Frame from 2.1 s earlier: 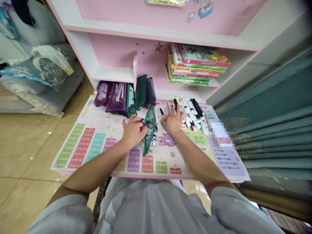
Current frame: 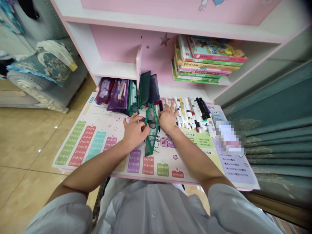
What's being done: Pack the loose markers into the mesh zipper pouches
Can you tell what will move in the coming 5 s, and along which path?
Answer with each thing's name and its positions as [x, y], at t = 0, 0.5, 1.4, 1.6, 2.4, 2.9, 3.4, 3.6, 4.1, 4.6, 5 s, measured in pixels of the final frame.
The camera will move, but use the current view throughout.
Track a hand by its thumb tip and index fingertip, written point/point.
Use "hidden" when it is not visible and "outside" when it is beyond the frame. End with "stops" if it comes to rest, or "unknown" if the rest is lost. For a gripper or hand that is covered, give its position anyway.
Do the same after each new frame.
white marker: [157, 110] [156, 112] [149, 126] [149, 126] [149, 126] hidden hidden hidden hidden hidden hidden
black marker: [161, 106] [161, 106] [161, 106] [161, 106] [162, 107] [150, 121] [149, 122] hidden hidden hidden hidden
pink marker: [164, 105] [164, 105] [164, 105] [164, 105] [164, 105] [164, 105] [164, 105] [164, 105] [164, 105] [162, 109] [159, 111]
right hand: [157, 116]/[159, 116] [156, 122]/[159, 126] [155, 116]/[156, 120] [161, 112]/[164, 114] [160, 115]/[162, 117] [149, 127]/[154, 131] [149, 123]/[152, 126] [161, 113]/[162, 115] [162, 115]/[163, 113] [161, 116]/[163, 116] [158, 119]/[160, 123]

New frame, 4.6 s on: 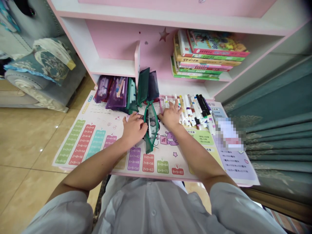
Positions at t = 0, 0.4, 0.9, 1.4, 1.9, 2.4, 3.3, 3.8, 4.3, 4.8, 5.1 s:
pink marker: [161, 106] [157, 107] [149, 118] [149, 125] stops
white marker: hidden [162, 103] [162, 103] [162, 103] [162, 103] [163, 106] [149, 118] stops
right hand: [161, 114]/[162, 113] [158, 117]/[159, 121] [149, 125]/[151, 127] [152, 119]/[154, 122] [163, 113]/[165, 110] [162, 113]/[164, 112] [149, 125]/[151, 128] [155, 115]/[156, 119] [164, 112]/[167, 109] [163, 113]/[166, 111] [162, 112]/[164, 116]

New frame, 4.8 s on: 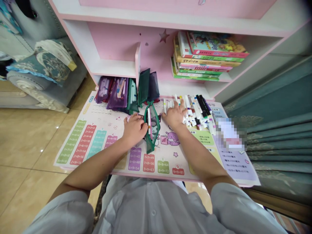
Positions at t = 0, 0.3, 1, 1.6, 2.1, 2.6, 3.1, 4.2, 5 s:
white marker with lime band: [165, 106] [163, 104] [151, 117] [151, 121] [151, 121] [151, 121] [151, 121] [151, 121] hidden
white marker: hidden hidden [161, 105] [161, 105] [161, 107] [158, 108] [149, 117] [148, 119] hidden
white marker: hidden hidden hidden hidden hidden hidden [167, 106] [166, 107] [153, 115]
right hand: [163, 113]/[167, 112] [163, 112]/[164, 116] [150, 126]/[153, 129] [159, 113]/[159, 115] [158, 114]/[160, 114] [158, 115]/[159, 119] [148, 123]/[151, 126] [165, 112]/[170, 111] [153, 121]/[155, 126]

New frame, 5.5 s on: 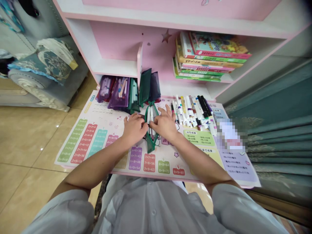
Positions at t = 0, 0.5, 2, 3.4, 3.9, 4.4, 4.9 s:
green mesh zipper pouch: [152, 127] [152, 127] [147, 122] [152, 122] stops
left hand: [145, 123]/[144, 129] [144, 123]/[145, 127] [132, 123]/[133, 122] stops
right hand: [151, 122]/[154, 126] [164, 122]/[156, 123] [155, 125]/[156, 126] [135, 121]/[136, 124] [137, 120]/[137, 123] [137, 120]/[138, 123] [139, 119]/[140, 123]

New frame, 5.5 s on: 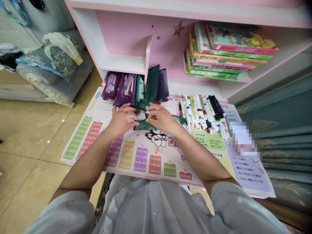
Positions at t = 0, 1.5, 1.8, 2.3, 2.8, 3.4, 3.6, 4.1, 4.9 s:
right hand: [147, 119]/[148, 124] [152, 119]/[152, 123] [153, 119]/[153, 123] [154, 119]/[156, 123] [155, 119]/[158, 123] [157, 118]/[159, 122] [158, 118]/[160, 123] [161, 118]/[162, 122] [165, 119]/[167, 122]

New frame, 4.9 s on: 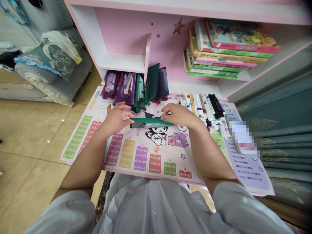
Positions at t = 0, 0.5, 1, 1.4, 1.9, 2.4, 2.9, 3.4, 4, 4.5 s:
right hand: [165, 118]/[167, 121] [167, 118]/[170, 121] [169, 118]/[172, 120] [171, 118]/[174, 119] [174, 117]/[176, 119] [177, 117]/[179, 119] [178, 117]/[181, 118] [178, 116]/[181, 117] stops

